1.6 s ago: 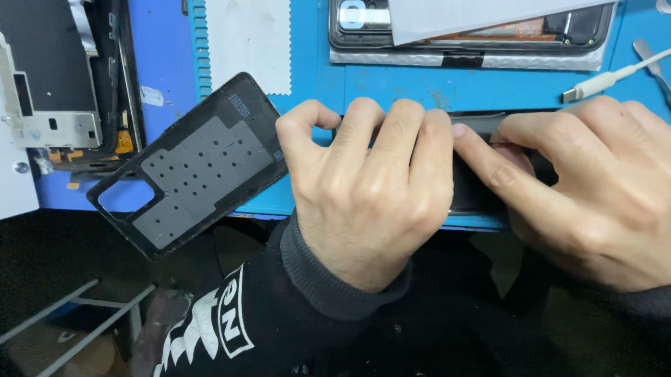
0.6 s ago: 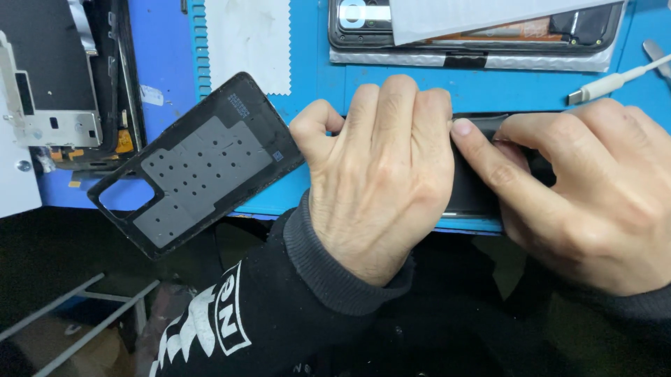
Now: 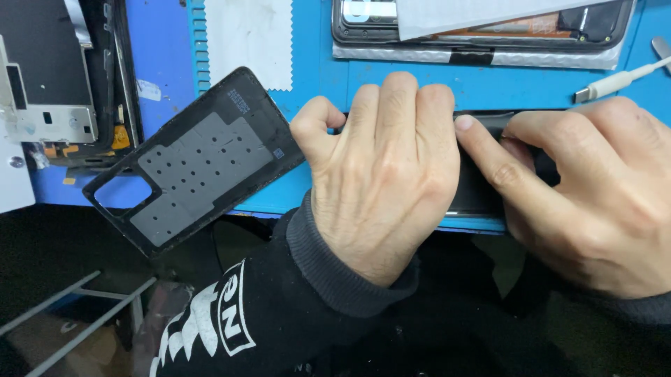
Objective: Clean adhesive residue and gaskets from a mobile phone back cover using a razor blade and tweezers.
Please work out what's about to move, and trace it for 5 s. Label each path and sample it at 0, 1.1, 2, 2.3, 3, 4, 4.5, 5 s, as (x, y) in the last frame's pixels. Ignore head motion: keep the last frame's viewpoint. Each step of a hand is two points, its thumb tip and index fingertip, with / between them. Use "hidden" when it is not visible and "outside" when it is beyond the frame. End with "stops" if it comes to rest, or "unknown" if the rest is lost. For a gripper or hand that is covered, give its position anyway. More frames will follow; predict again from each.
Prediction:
left hand: (422, 122)/(426, 125) (463, 247)/(422, 171) (449, 230)/(419, 171) (463, 239)/(428, 166) (484, 241)/(460, 148) (558, 256)/(483, 137) (545, 258)/(487, 139) (533, 249)/(490, 136)
right hand: (517, 156)/(459, 125) (511, 175)/(451, 135) (478, 168)/(436, 125) (559, 183)/(506, 129) (639, 147)/(634, 131) (591, 113)/(593, 100) (590, 113)/(591, 96) (598, 115)/(599, 98)

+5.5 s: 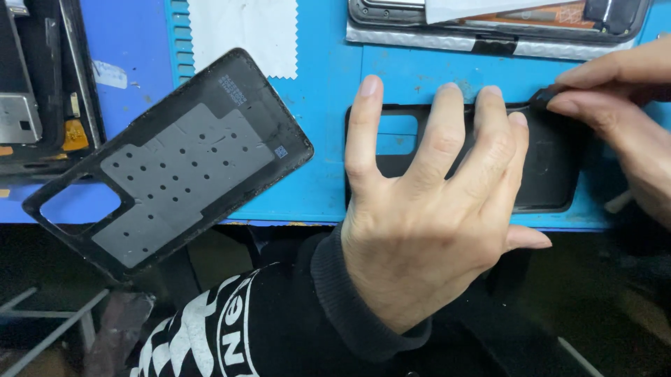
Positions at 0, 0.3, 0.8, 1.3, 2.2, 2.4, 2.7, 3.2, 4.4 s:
double-edge razor blade: (544, 97) (542, 96) (542, 98) (542, 100) (546, 108) (567, 107) (546, 112) outside outside
left hand: (531, 233)/(492, 123) (537, 237)/(497, 120) (532, 232)/(499, 119) (542, 238)/(512, 114) (553, 267)/(518, 122) (534, 254)/(513, 133) (530, 230)/(506, 130) (535, 241)/(518, 128) (552, 279)/(577, 156)
right hand: (566, 102)/(567, 87) (559, 104)/(551, 90) (554, 115)/(555, 96) (548, 114)/(547, 100) (570, 108)/(565, 112) (585, 120)/(587, 108) (570, 118)/(577, 96) (655, 111)/(644, 108) outside

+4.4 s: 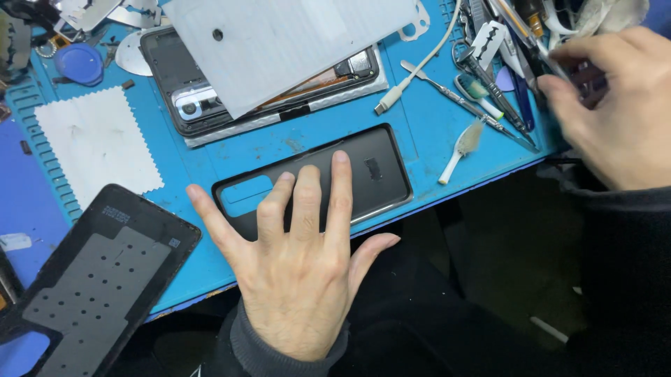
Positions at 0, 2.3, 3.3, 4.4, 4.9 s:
black curved tweezers: (553, 65) hidden (459, 127) (394, 195) (398, 195)
left hand: (392, 250)/(340, 164) (357, 263)/(294, 184) (344, 246)/(286, 177) (343, 242)/(287, 175) (340, 239)/(285, 173)
right hand: (556, 79)/(571, 64) (537, 137)/(539, 117) (472, 175)/(461, 158) (359, 176)/(388, 171) (361, 176)/(388, 185)

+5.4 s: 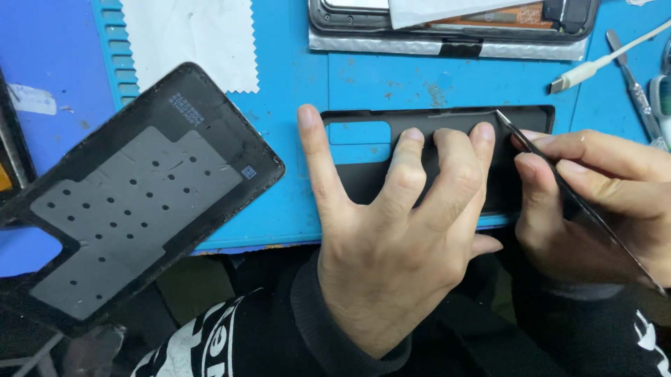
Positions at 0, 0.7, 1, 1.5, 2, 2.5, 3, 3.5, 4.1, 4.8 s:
black curved tweezers: (579, 201) (573, 204) (564, 202) (567, 204) (565, 203) (562, 202) (554, 201) (553, 202) (551, 204) (544, 203)
left hand: (496, 236)/(486, 125) (493, 237)/(482, 127) (491, 232)/(478, 126) (490, 233)/(479, 124) (489, 232)/(480, 125) (490, 233)/(482, 125) (492, 214)/(481, 126) (484, 210)/(476, 134) (483, 197)/(472, 128) (471, 176)/(468, 123)
right hand: (529, 159)/(573, 176) (528, 166)/(584, 169) (526, 156)/(537, 176) (518, 163)/(565, 174) (525, 151)/(532, 144) (530, 150)/(535, 142) (527, 172)/(558, 164) (524, 163)/(559, 168) (526, 169)/(550, 165) (522, 170)/(551, 166)

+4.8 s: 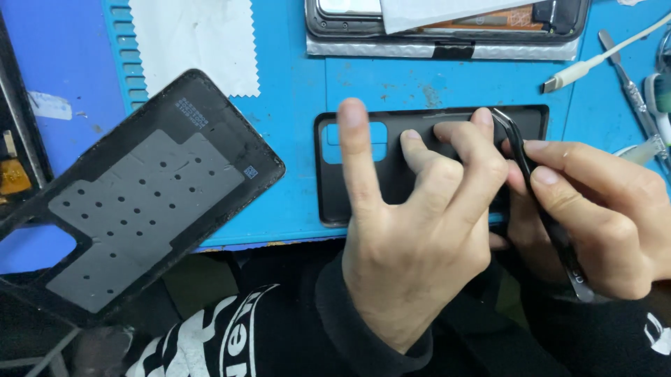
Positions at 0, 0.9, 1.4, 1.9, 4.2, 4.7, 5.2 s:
black phone back cover with dotted gray pad: (139, 199) (139, 199) (139, 199) (139, 199) (138, 218) (130, 247) outside
black curved tweezers: (542, 203) outside hidden hidden hidden hidden hidden
left hand: (468, 176)/(464, 124) (473, 189)/(459, 158) (189, 366)/(181, 375) (157, 344)/(78, 350) (137, 342)/outside (133, 359)/outside unknown
right hand: (521, 170)/(549, 166) outside/(656, 161) unknown

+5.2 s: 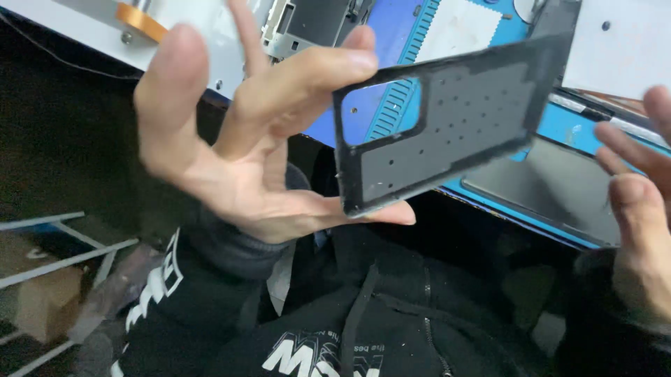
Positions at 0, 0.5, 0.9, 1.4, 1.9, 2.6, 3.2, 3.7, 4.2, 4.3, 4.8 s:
black phone back cover with dotted gray pad: (446, 124) (514, 120) (501, 127) (464, 129) (452, 150) (531, 121) (605, 127) (579, 139) (544, 140) (534, 135) (537, 126)
left hand: (392, 197)/(206, 52) (405, 199)/(205, 36) (426, 207)/(238, 5) (415, 202)/(253, 30) (426, 201)/outside (587, 56)/(568, 41) outside/(621, 35) outside/(590, 51) (625, 67)/(582, 55) (573, 68)/(566, 57) (559, 54)/(575, 37)
right hand: (614, 170)/(645, 101) (638, 157)/(632, 93) (618, 170)/(584, 141) (608, 183)/(581, 126) (571, 221)/(572, 173) outside outside outside outside outside outside

